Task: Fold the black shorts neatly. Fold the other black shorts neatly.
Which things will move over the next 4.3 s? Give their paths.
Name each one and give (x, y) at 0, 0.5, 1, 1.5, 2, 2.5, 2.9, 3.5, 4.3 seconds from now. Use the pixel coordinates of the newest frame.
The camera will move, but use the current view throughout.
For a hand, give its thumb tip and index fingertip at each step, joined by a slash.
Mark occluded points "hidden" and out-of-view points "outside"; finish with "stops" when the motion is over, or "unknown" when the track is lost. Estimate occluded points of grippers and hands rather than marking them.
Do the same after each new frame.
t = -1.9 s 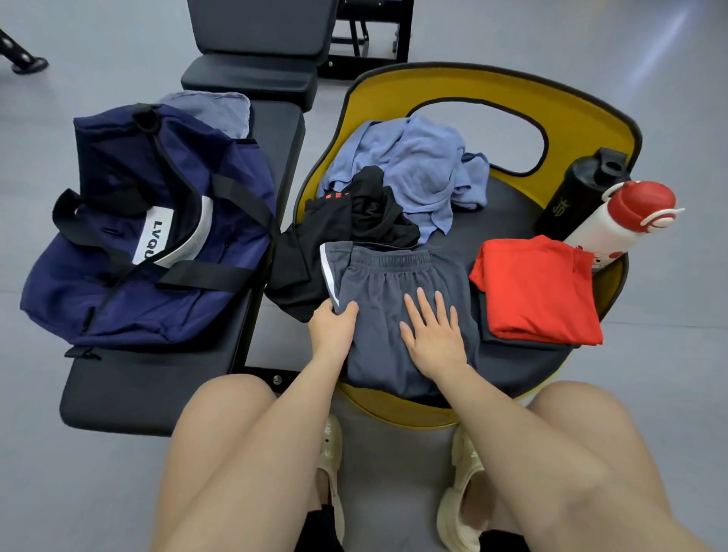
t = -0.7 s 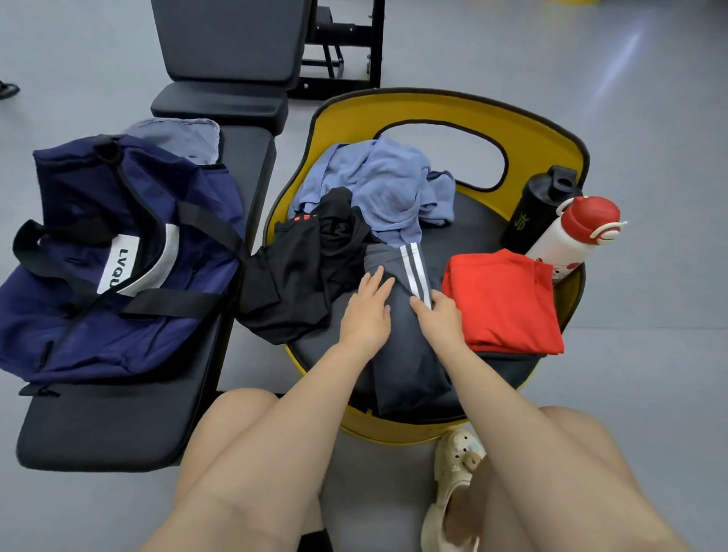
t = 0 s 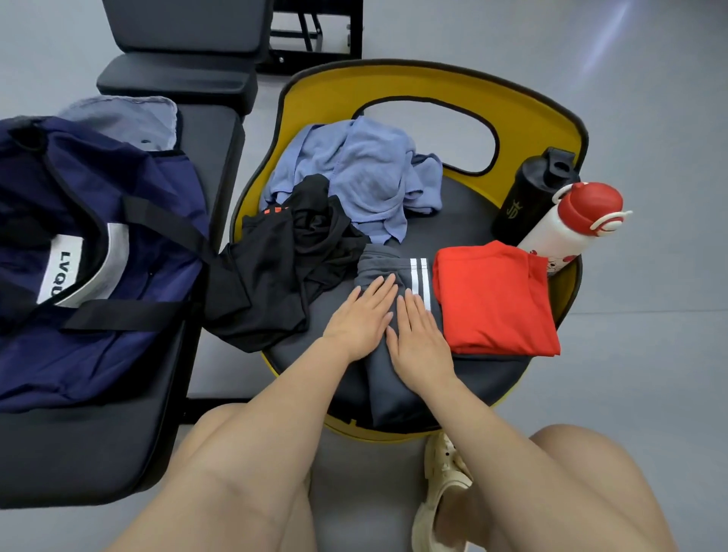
dark gray shorts with white stripes: (394, 328) (390, 284) (391, 281) (390, 285) (385, 275) (401, 284) stops
black shorts with red stripes: (282, 264) (282, 264) (282, 264) (282, 264) (282, 264) (288, 263) (290, 264) (274, 205) outside
left hand: (385, 308)/(393, 276) (385, 271)/(390, 241) (384, 269)/(379, 239) (381, 311)/(375, 279) (376, 298)/(372, 268) (247, 287)/(205, 270) (243, 282)/(239, 269) outside unknown
right hand: (390, 323)/(404, 291) (388, 284)/(400, 256) (392, 280)/(403, 262) (394, 319)/(402, 309) (395, 298)/(405, 275) (307, 289)/(323, 261) (294, 287)/(301, 273) (270, 106)/(303, 86) unknown

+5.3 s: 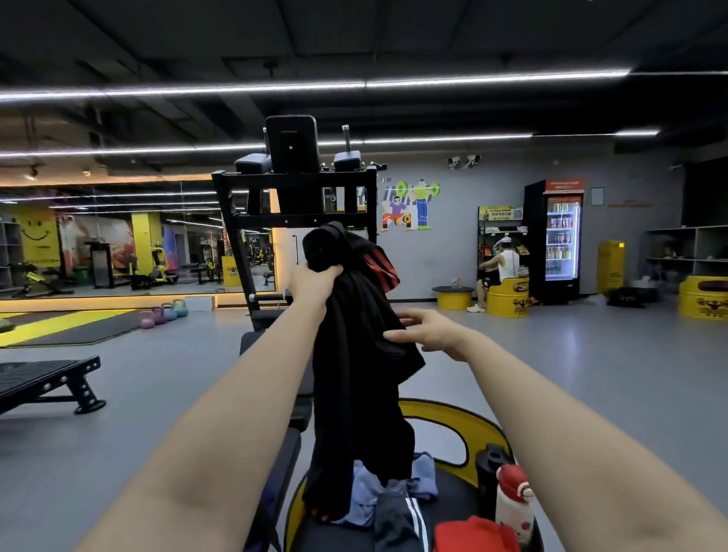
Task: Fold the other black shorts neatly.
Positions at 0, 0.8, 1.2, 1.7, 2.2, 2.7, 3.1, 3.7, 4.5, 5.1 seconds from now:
black shorts with red stripes: (358, 364) (345, 367) (342, 401) (369, 454) (381, 444) (368, 424) (371, 420) (347, 406) (369, 420) (370, 414)
left hand: (339, 266)/(328, 263) (326, 265)/(309, 270) (314, 299)/(295, 299) (346, 321)/(340, 310) (364, 320)/(362, 308) (375, 331)/(368, 322) (344, 367)/(350, 351) (318, 297)/(308, 293) (308, 323)/(309, 307) (308, 286)/(299, 300)
right hand: (384, 332)/(388, 315) (379, 375)/(383, 327) (406, 315)/(389, 305) (375, 282)/(369, 283) (368, 300)/(366, 294) (373, 292)/(375, 286) (395, 282)/(396, 279) (418, 284)/(403, 280) (433, 295)/(433, 290) (421, 290)/(427, 298)

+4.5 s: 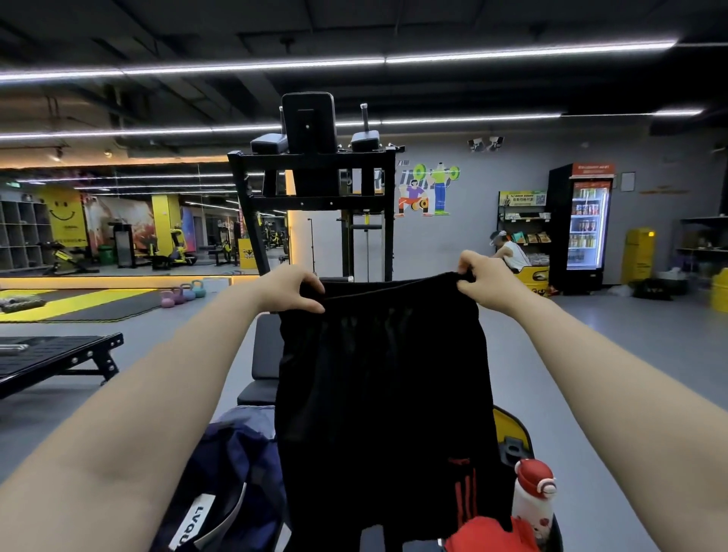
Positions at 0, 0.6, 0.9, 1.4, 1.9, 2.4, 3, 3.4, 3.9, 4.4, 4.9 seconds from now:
black shorts with red stripes: (387, 410) (388, 404) (383, 404) (394, 385) (389, 381) (398, 396) (391, 399) (375, 403) (381, 391) (392, 399) (394, 407)
left hand: (325, 307)/(326, 292) (325, 269)/(315, 284) (330, 285)/(301, 290) (318, 266)/(311, 254) (306, 252)/(301, 241) (312, 265)/(315, 264) (314, 275)/(314, 271) (312, 275)/(311, 269) (305, 265)/(301, 260) (354, 267)/(342, 270) (383, 252)/(384, 269)
right hand: (459, 281)/(459, 276) (446, 276)/(453, 285) (443, 279)/(457, 279) (467, 271)/(477, 265) (464, 266)/(466, 253) (474, 275)/(472, 273) (469, 290)/(460, 281) (457, 292)/(465, 292) (465, 276)/(469, 271) (428, 274)/(436, 280) (395, 245)/(391, 261)

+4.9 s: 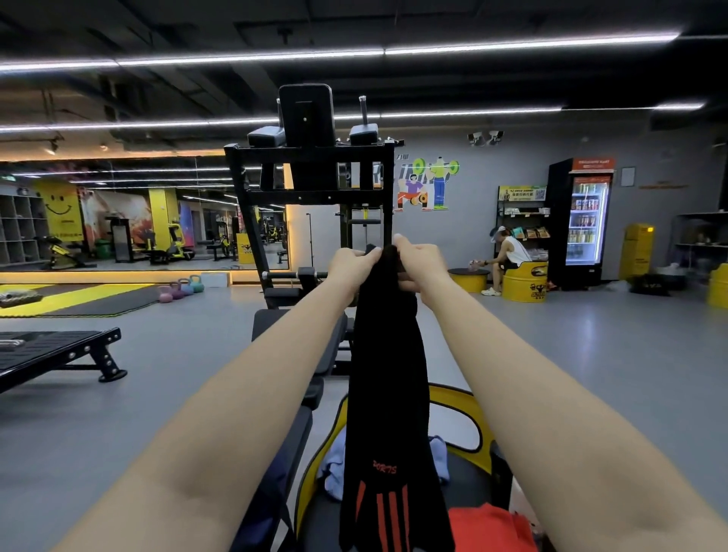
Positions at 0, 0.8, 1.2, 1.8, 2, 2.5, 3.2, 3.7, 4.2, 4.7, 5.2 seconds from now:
black shorts with red stripes: (391, 404) (381, 401) (391, 413) (395, 397) (394, 386) (386, 377) (399, 468) (400, 537) outside outside outside
left hand: (381, 247)/(381, 264) (365, 258)/(372, 251) (354, 287)/(355, 278) (361, 310)/(360, 299) (363, 307)/(363, 296) (359, 319)/(359, 307) (363, 428)/(364, 410) (359, 511)/(362, 491) outside outside (370, 538)/(365, 536)
right hand: (393, 240)/(389, 256) (404, 293)/(405, 286) (403, 296)/(404, 289) (407, 314)/(405, 301) (404, 310)/(405, 299) (399, 321)/(399, 309) (416, 432)/(414, 414) (422, 517)/(421, 494) outside outside (434, 544)/(439, 535)

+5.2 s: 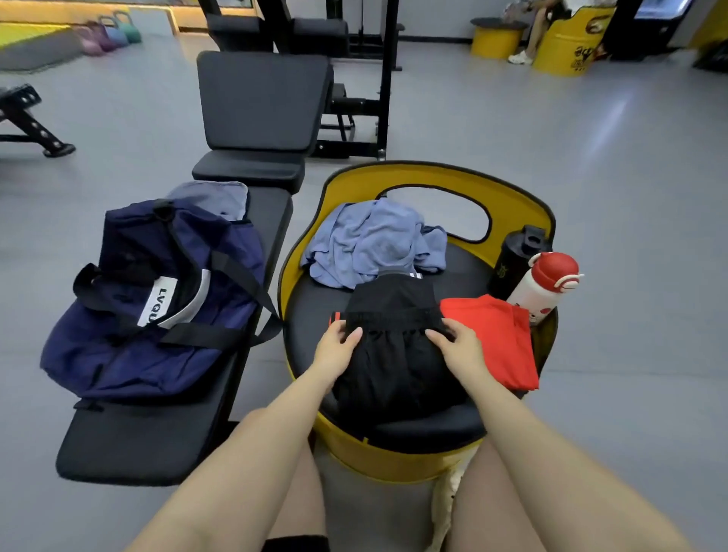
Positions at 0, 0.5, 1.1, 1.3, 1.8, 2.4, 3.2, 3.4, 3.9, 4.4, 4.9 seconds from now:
black shorts with red stripes: (396, 353) (395, 330) (393, 331) (394, 334) (392, 335) (392, 338) (387, 337) (372, 336) (374, 339) (398, 338) (405, 339)
left hand: (358, 328)/(353, 323) (357, 279)/(349, 281) (387, 314)/(385, 300) (384, 329)/(378, 315) (380, 336)/(374, 321) (378, 344)/(374, 324) (344, 330)/(338, 340) (331, 322)/(319, 327) (348, 318)/(330, 313) (386, 316)/(376, 296) (380, 321)/(390, 305)
right hand: (428, 333)/(433, 324) (425, 280)/(433, 278) (394, 309)/(393, 295) (397, 324)/(399, 309) (396, 323)/(398, 306) (397, 342)/(404, 333) (381, 337)/(387, 312) (372, 332)/(377, 307) (375, 336)/(380, 314) (403, 312)/(395, 309) (410, 320)/(409, 309)

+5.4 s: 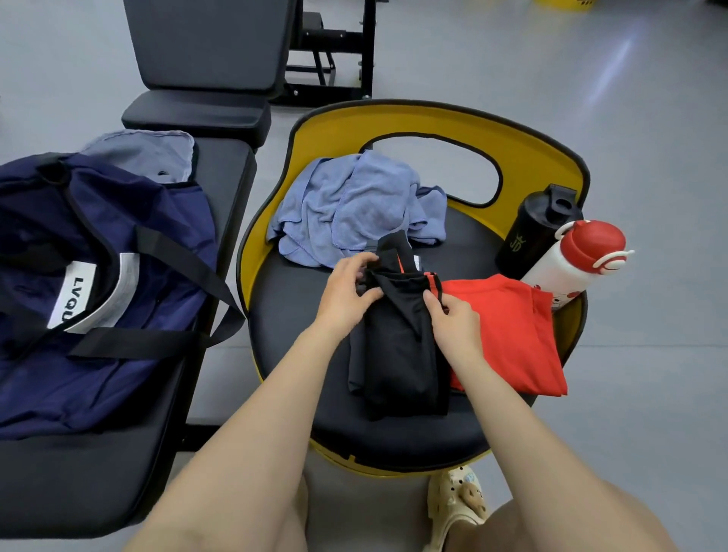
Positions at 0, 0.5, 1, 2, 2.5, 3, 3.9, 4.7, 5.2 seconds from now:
black shorts with red stripes: (403, 336) (406, 334) (405, 333) (408, 333) (411, 334) (403, 333) (407, 328) (387, 305) (390, 310)
left hand: (381, 291)/(378, 266) (393, 283)/(377, 279) (400, 255)/(401, 258) (415, 323)/(409, 280) (417, 326)/(413, 283) (403, 301)/(415, 272) (410, 289)/(390, 281) (371, 264)/(357, 249) (391, 284)/(402, 256)
right hand: (428, 292)/(424, 313) (429, 279)/(436, 304) (429, 279)/(437, 306) (424, 294)/(438, 275) (444, 283)/(447, 284) (402, 328)/(415, 294) (402, 330)/(415, 315) (386, 306)/(392, 275) (393, 316)/(402, 283)

